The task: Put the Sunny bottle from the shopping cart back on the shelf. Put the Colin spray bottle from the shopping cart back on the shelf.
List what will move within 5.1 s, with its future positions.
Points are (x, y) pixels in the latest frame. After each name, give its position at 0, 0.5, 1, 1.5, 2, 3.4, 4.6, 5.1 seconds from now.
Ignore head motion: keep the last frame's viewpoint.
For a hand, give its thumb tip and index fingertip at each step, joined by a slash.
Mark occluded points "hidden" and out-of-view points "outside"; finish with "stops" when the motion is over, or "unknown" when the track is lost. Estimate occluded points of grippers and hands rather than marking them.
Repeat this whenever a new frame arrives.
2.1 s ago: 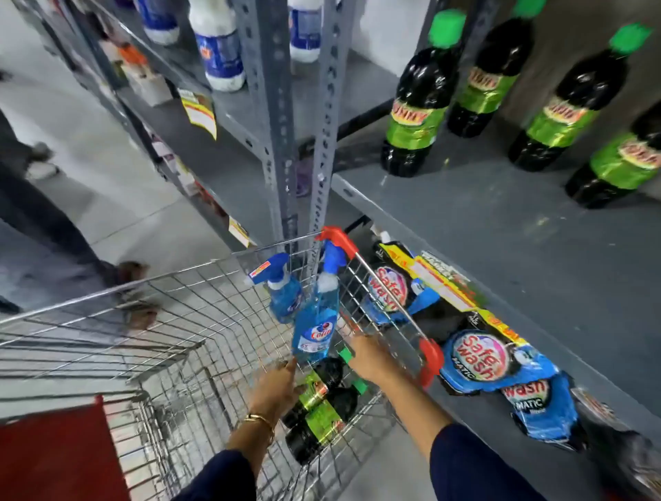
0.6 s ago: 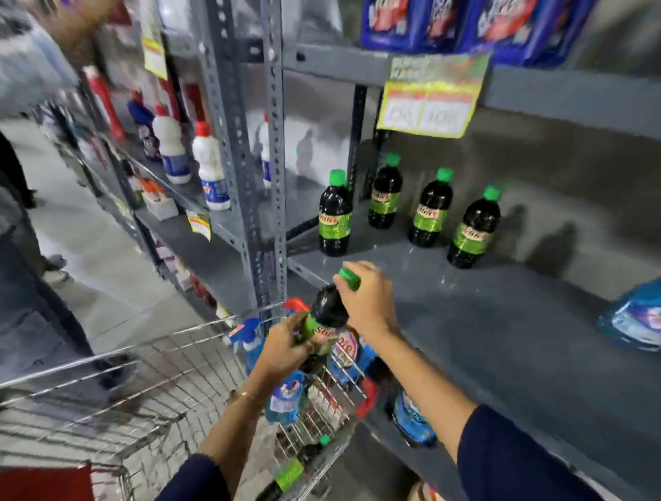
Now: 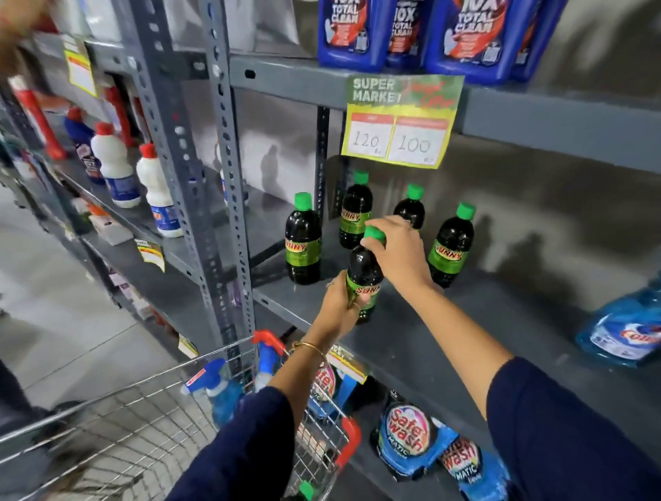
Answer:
dark Sunny bottle with green cap: (302, 495) (302, 495) (302, 495) outside outside (434, 304) (419, 313) (419, 313)
blue Colin spray bottle: (266, 367) (266, 367) (266, 367) (266, 367) (266, 367) (266, 367) (255, 409) (252, 428)
left hand: (366, 299)/(355, 277) (352, 299)/(333, 273) (242, 445)/(246, 439) outside outside (426, 341)/(414, 305) (259, 437)/(251, 417) (238, 456)/(238, 438)
right hand: (366, 235)/(368, 215) (373, 243)/(375, 213) (280, 395)/(276, 392) (297, 474)/(305, 467) (287, 471)/(297, 468) (445, 269)/(459, 250) (259, 358)/(263, 339) (277, 375)/(280, 357)

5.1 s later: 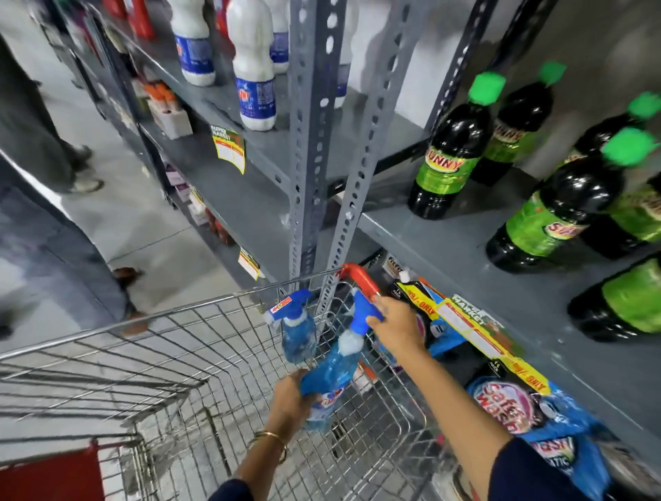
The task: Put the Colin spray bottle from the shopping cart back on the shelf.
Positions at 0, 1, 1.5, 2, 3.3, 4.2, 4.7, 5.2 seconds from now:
blue Colin spray bottle: (333, 369) outside outside outside stops
blue Colin spray bottle: (296, 331) (296, 331) hidden hidden (294, 326) (316, 360) (602, 374) outside
left hand: (316, 394)/(315, 374) outside outside outside (309, 343)/(284, 332) (331, 368)/(319, 349) outside/(651, 358) outside

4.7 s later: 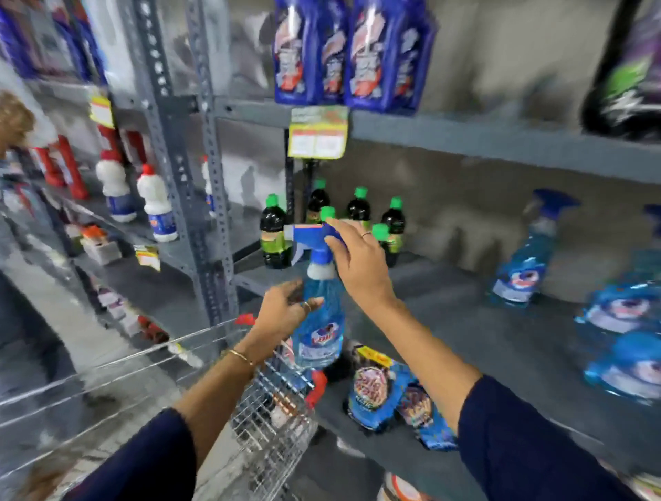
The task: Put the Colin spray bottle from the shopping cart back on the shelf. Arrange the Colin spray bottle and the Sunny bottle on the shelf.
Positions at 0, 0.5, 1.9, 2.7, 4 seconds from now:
blue Colin spray bottle: (630, 364) (630, 364) (635, 348) (637, 356) (637, 356)
blue Colin spray bottle: (319, 307) (502, 300) (531, 293) (531, 293) (537, 287)
left hand: (321, 303)/(317, 289) (506, 300)/(489, 287) (544, 395)/(499, 346) (483, 375)/(433, 322) (481, 375)/(431, 323)
right hand: (331, 235)/(330, 226) (540, 237)/(535, 222) (587, 367)/outside (501, 333)/(563, 327) (482, 324)/(554, 324)

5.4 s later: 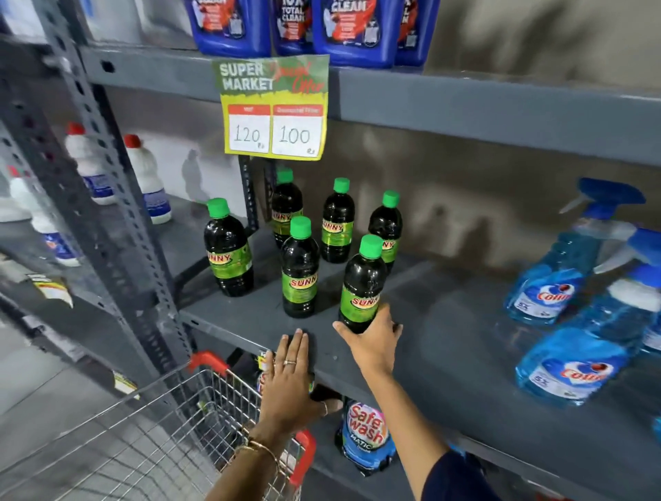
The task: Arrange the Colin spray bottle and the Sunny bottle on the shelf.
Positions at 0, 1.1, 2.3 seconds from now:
left hand: (341, 399)/(302, 326) (286, 365)/(242, 317) (287, 362)/(250, 317)
right hand: (336, 322)/(371, 306) (289, 314)/(324, 278) (283, 323)/(317, 290)

